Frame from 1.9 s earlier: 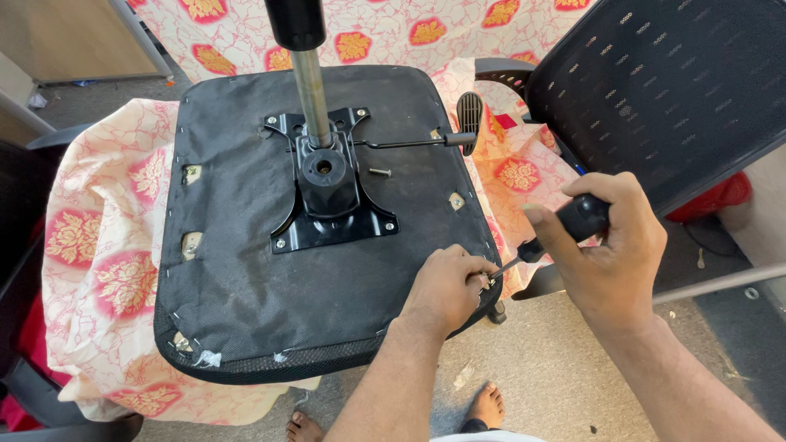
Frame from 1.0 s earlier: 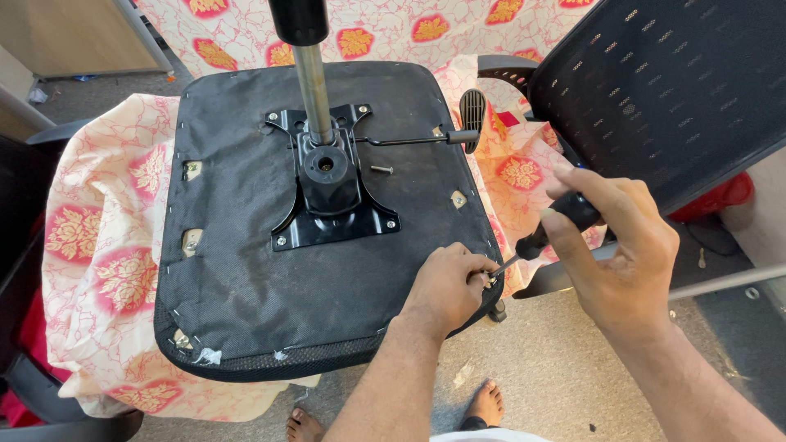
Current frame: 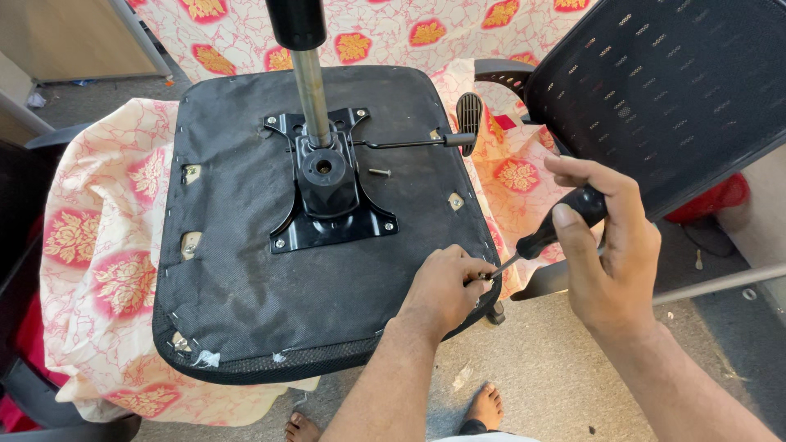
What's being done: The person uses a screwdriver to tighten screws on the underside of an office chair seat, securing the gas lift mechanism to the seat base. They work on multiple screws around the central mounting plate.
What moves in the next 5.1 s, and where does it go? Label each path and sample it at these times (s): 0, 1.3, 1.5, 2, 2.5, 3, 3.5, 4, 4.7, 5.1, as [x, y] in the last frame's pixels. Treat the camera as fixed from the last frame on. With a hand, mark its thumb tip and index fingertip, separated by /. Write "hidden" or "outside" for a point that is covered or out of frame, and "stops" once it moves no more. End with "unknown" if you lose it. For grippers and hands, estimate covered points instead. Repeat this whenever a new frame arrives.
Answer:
right hand: [561, 209]/[573, 170] [578, 212]/[594, 168] [546, 198]/[578, 185] [542, 215]/[578, 174] [567, 211]/[587, 173] [563, 203]/[584, 177] [558, 200]/[579, 177] [566, 203]/[583, 177] [556, 211]/[576, 160] [554, 204]/[576, 173]

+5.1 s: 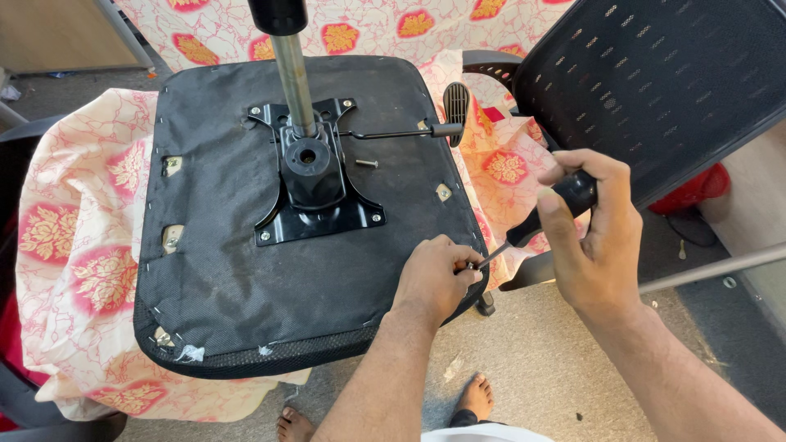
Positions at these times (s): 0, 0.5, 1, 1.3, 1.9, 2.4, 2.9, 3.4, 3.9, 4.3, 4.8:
right hand: [544, 196]/[566, 164] [515, 190]/[550, 164] [524, 195]/[555, 183] [534, 199]/[554, 154] [549, 207]/[571, 159] [530, 190]/[555, 157] [518, 192]/[561, 155] [521, 189]/[564, 166] [527, 189]/[570, 167] [526, 208]/[561, 168] [535, 205]/[564, 155]

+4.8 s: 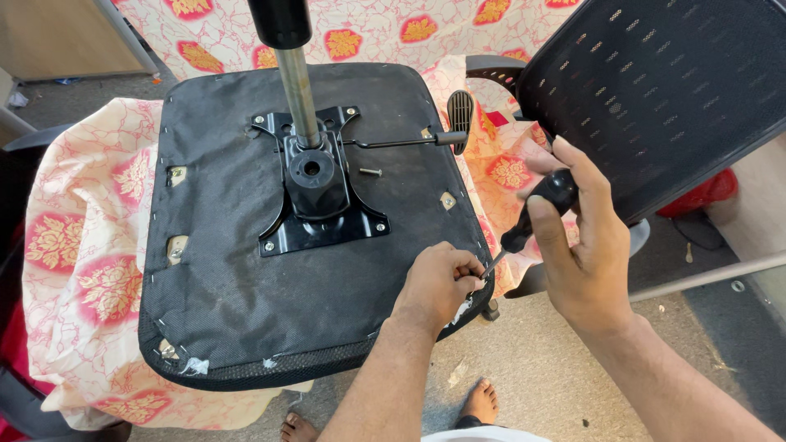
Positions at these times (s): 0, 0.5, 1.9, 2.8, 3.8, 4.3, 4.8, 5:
black-handled screwdriver: [526, 226] [535, 226] [539, 233] [540, 233] [533, 226] [536, 233] stops
right hand: [537, 212]/[566, 163] [551, 209]/[572, 167] [529, 195]/[575, 176] [533, 205]/[569, 175] [547, 200]/[561, 158] [550, 201]/[558, 176] [549, 203]/[563, 180] [544, 201]/[558, 174]

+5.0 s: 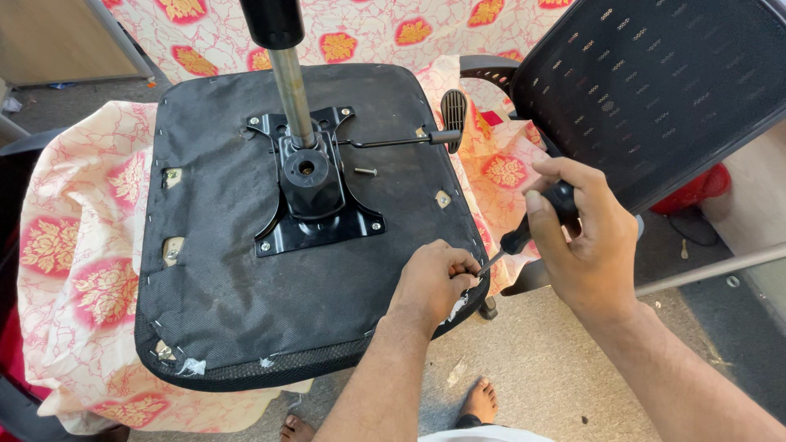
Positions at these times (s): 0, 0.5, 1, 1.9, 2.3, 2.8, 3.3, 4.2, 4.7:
right hand: [535, 197]/[548, 171] [547, 205]/[551, 168] [530, 193]/[555, 170] [536, 194]/[561, 177] [541, 199]/[544, 153] [534, 193]/[548, 172] [530, 191]/[553, 168] [523, 192]/[544, 182] [531, 191]/[542, 172]

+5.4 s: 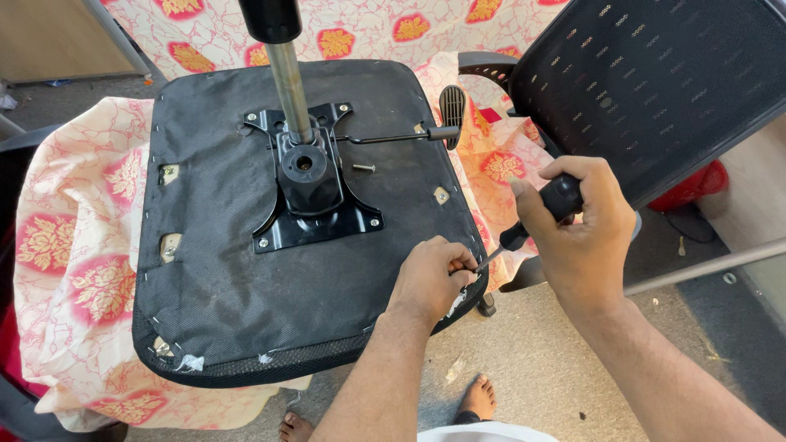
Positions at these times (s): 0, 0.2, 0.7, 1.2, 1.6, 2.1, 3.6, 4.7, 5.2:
left hand: [473, 278]/[472, 270] [473, 278]/[472, 269] [473, 280]/[472, 270] [478, 289]/[467, 273] [483, 295]/[468, 271] [447, 323]/[465, 243] [445, 327]/[464, 252] [449, 317]/[470, 256] [455, 316]/[472, 261]
right hand: [523, 186]/[550, 176] [530, 194]/[542, 155] [525, 179]/[551, 162] [523, 189]/[553, 161] [509, 214]/[526, 163] [504, 207]/[533, 184] [520, 203]/[549, 165] [527, 212]/[567, 200] [524, 216]/[584, 157]

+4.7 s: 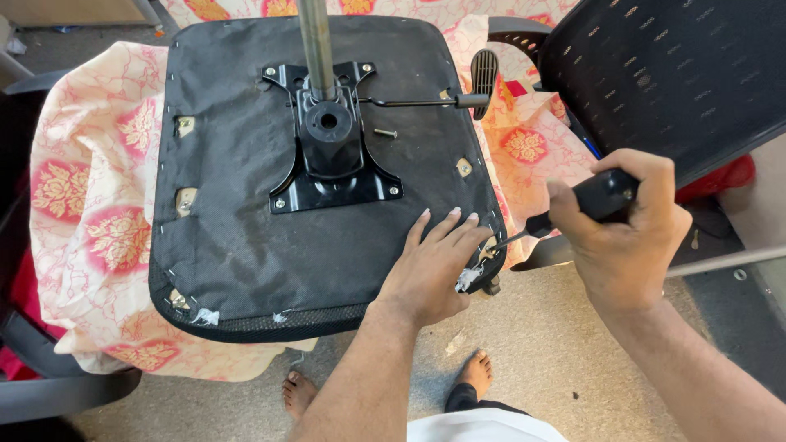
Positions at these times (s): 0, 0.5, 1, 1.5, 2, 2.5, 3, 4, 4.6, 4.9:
black-handled screwdriver: [559, 216] [558, 202] [571, 210] [579, 191] [461, 211] [441, 207] [427, 200] [438, 122] [422, 127] [420, 120]
left hand: [461, 292]/[487, 232] [467, 292]/[489, 238] [464, 294]/[491, 244] [463, 301]/[490, 249] [332, 214]/[323, 204] [286, 209]/[275, 213] [347, 222]/[333, 204] [398, 199]/[390, 195] stops
right hand: [556, 187]/[602, 176] [557, 190]/[632, 127] [580, 163]/[622, 163] [585, 141]/[640, 114] [458, 156]/[487, 149] [424, 192]/[457, 149] [429, 169]/[454, 146] [487, 39]/[462, 64] [451, 46]/[448, 57] [458, 48]/[436, 41]

